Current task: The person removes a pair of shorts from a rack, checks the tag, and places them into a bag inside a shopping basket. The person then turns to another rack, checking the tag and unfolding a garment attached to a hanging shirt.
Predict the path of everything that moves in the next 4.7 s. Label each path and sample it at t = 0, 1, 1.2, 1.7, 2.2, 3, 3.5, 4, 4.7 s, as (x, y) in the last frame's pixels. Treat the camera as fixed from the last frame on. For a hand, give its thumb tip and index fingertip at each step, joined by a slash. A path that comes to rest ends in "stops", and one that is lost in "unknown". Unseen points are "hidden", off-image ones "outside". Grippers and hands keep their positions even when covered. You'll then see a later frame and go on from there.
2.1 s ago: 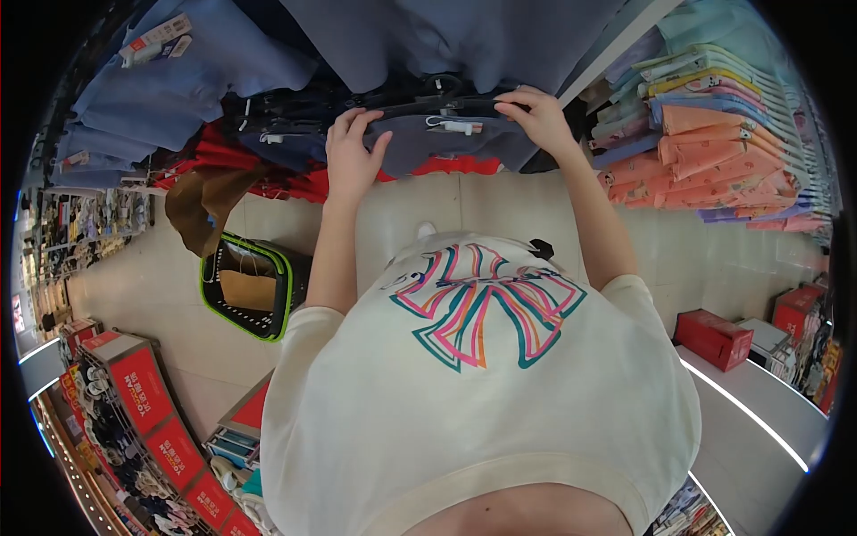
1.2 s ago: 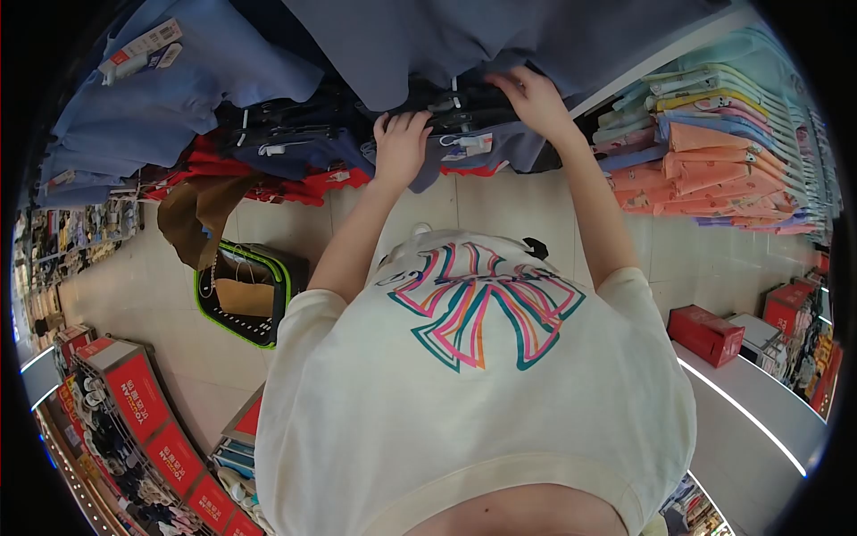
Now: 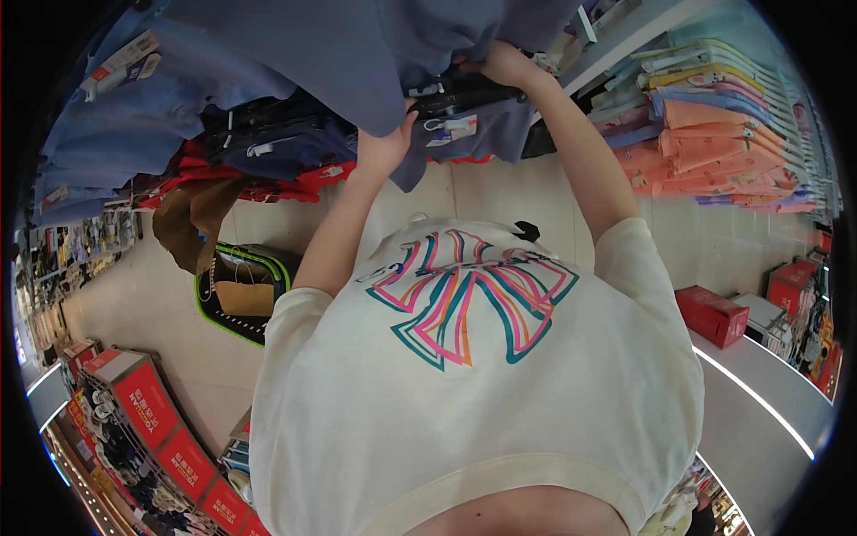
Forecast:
gray-blue shorts on a black hanger: (459, 137) (442, 136) (439, 137) (431, 127) (434, 130) (445, 123) (436, 127) (417, 131) (417, 131)
left hand: (415, 113)/(410, 102) (385, 89)/(379, 85) (379, 128)/(379, 114) (379, 149)/(379, 135) (407, 176)/(409, 166) (440, 215)/(444, 206) (444, 232)/(448, 224) (375, 203)/(387, 199) (142, 208)/(143, 210)
right hand: (464, 67)/(458, 58) (481, 65)/(485, 54) (475, 100)/(485, 74) (464, 77)/(476, 57) (511, 110)/(534, 83) (536, 129)/(532, 121) (528, 130)/(529, 109) (525, 139)/(506, 142) (424, 117)/(428, 96)

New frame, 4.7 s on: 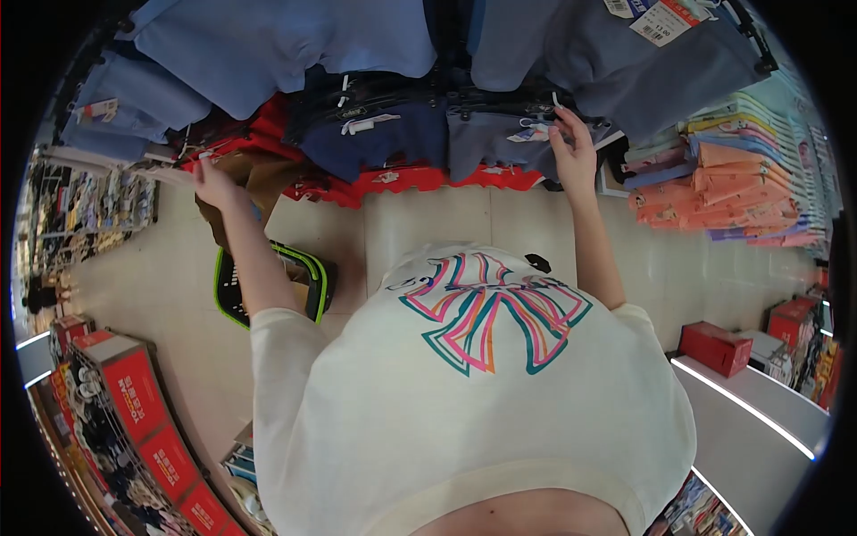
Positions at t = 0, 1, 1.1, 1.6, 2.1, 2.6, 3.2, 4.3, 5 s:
flat brown paper bag: (296, 295) (296, 295) (296, 295) (296, 295) (296, 295) (259, 288) (275, 305) (267, 310) (285, 323)
translucent white plastic bag: hidden hidden hidden hidden (277, 260) (277, 260) (277, 260) (272, 271) (296, 279)
left hand: (204, 156)/(200, 161) (186, 152)/(185, 152) (195, 153)/(193, 153) (242, 268)/(244, 266) (328, 314)/(331, 315) (243, 263)/(241, 258) (241, 308)/(239, 311) (287, 277)/(290, 279) (320, 277)/(322, 285)
right hand: (553, 128)/(557, 111) (549, 125)/(554, 108) (548, 127)/(554, 110) (538, 127)/(540, 109) (526, 129)/(525, 117) (441, 207)/(441, 198) (419, 245)/(416, 243) (442, 275)/(438, 274) (504, 314)/(499, 310)

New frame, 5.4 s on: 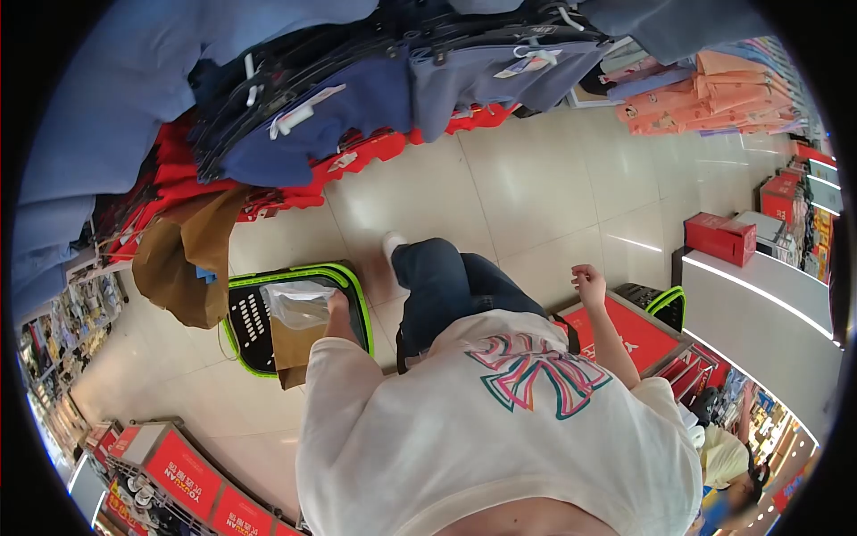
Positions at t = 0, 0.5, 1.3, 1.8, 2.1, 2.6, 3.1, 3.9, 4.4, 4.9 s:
black and green shopping basket: (295, 322) (329, 315) (330, 311) (389, 285) (435, 250) (461, 209) (478, 203) (542, 214) (567, 211) (582, 224)
flat brown paper bag: (297, 348) (297, 348) (361, 323) (494, 281) (564, 251) hidden hidden (657, 198) (678, 200) (711, 224)
translucent white plastic bag: (297, 303) (334, 288) (336, 280) (400, 260) (466, 234) (516, 201) (556, 187) (610, 180) (633, 178) (659, 196)
left hand: (334, 287)/(340, 295) (403, 269)/(374, 271) (381, 287)/(374, 286) (436, 265)/(426, 265) (487, 240)/(474, 241) (492, 211)/(477, 210) (537, 196)/(521, 194) (597, 212)/(582, 197) (583, 181)/(574, 187) (593, 207)/(582, 218)
right hand: (580, 273)/(574, 269) (592, 218)/(585, 216) (615, 203)/(608, 201) (640, 226)/(634, 224) (657, 229)/(652, 228) (664, 175)/(660, 176) (672, 141)/(668, 142) (702, 144)/(697, 142) (702, 127)/(697, 126) (701, 141)/(695, 139)

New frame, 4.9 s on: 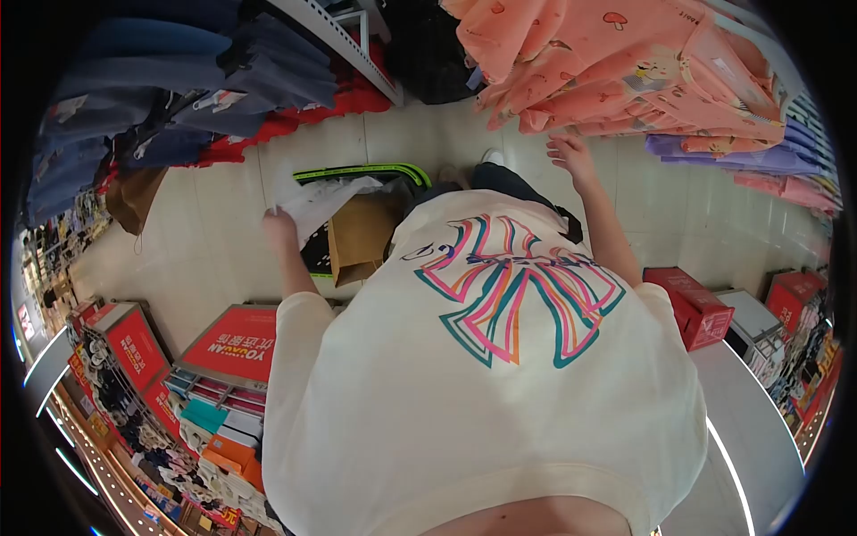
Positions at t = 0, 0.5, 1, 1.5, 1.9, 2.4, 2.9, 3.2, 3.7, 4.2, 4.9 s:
translucent white plastic bag: (316, 202) (342, 200) (379, 215) (383, 208) (401, 208) (372, 212) (371, 197) stops
pink cartoon-print shirt: (636, 74) (636, 74) (636, 74) (636, 74) (636, 74) (636, 74) (636, 74) (615, 62) (606, 71) (611, 85) (612, 81)
left hand: (279, 204)/(278, 212) (301, 193)/(333, 190) (321, 201)/(349, 203) (379, 226)/(358, 200) (418, 239)/(401, 217) (367, 236)/(367, 225) (396, 157)/(390, 152) (529, 60)/(500, 23) (456, 46)/(462, 46) (515, 88)/(497, 72) (463, 81)/(481, 65)
right hand: (558, 140)/(551, 136) (559, 140)/(552, 133) (585, 156)/(578, 150) (585, 164)/(579, 159) (573, 172)/(568, 167) (586, 181)/(582, 175) (677, 151)/(679, 143) (736, 147)/(748, 161) (736, 156)/(735, 153) (735, 169)/(730, 159) (737, 176)/(740, 170)

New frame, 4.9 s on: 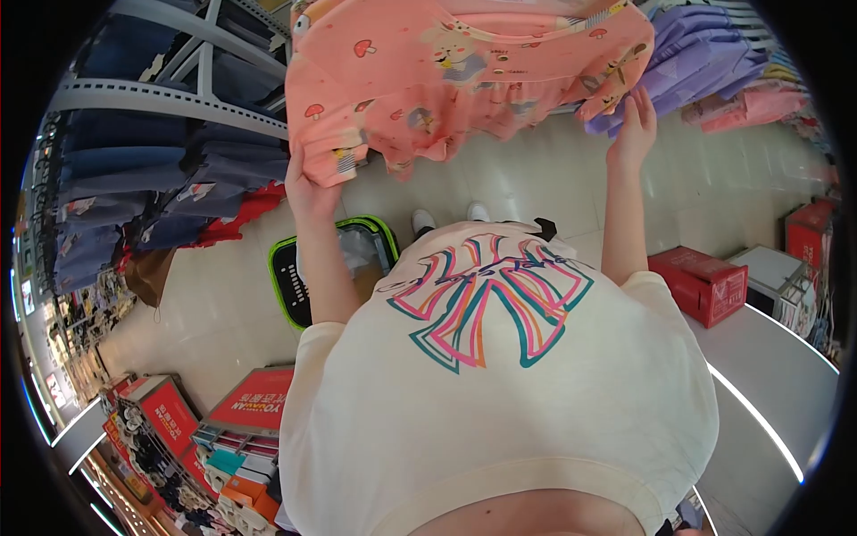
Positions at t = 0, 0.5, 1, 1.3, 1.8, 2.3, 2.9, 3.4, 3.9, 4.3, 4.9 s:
pink cartoon-print shirt: (462, 78) (464, 66) (463, 57) (478, 62) (455, 49) (449, 50) (461, 64) (460, 61) (460, 53) stops
pink cartoon-print shorts with a price tag: hidden hidden hidden hidden hidden hidden (416, 140) (419, 122) (438, 120) (445, 125) (438, 131)
left hand: (297, 145)/(312, 126) (310, 160)/(331, 134) (353, 143)/(349, 126) (286, 141)/(295, 130) (386, 159)/(364, 122) (409, 165)/(407, 158) (378, 107)/(407, 100) (344, 106)/(369, 88) (464, 153)/(470, 138) (407, 109)/(444, 102) (366, 106)/(403, 89)
right hand: (631, 98)/(637, 91) (388, 184)/(373, 127) (411, 137)/(404, 108) (458, 84)/(434, 87) (418, 88)/(386, 89) (345, 128)/(324, 143) (557, 114)/(558, 102) (453, 158)/(465, 140) (462, 112)/(454, 125) (539, 170)/(543, 159) (481, 161)/(479, 126)

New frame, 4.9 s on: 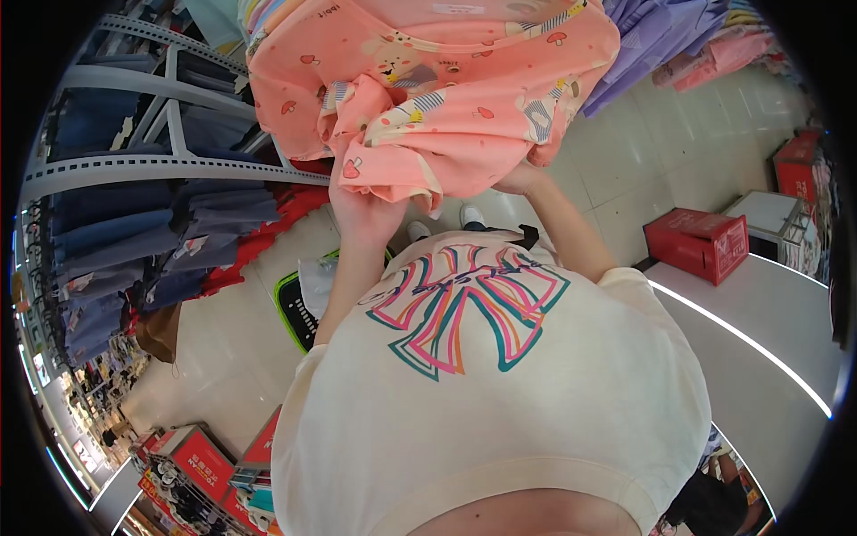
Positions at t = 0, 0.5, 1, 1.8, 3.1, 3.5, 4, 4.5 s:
pink cartoon-print shorts with a price tag: (415, 154) (417, 163) (408, 155) (389, 186) (374, 184) (376, 176) (375, 168) (387, 157)
left hand: (339, 145)/(372, 121) (350, 162)/(363, 145) (296, 197)/(308, 182) (359, 161)/(380, 151) (304, 168)/(345, 147) (323, 165)/(359, 156) (318, 148)/(354, 136) (316, 141)/(348, 134)
right hand: (464, 174)/(455, 138) (462, 164)/(452, 156) (505, 106)/(473, 90) (448, 103)/(420, 85) (457, 124)/(421, 126) (451, 121)/(412, 115) (425, 132)/(414, 107) (434, 110)/(416, 102)

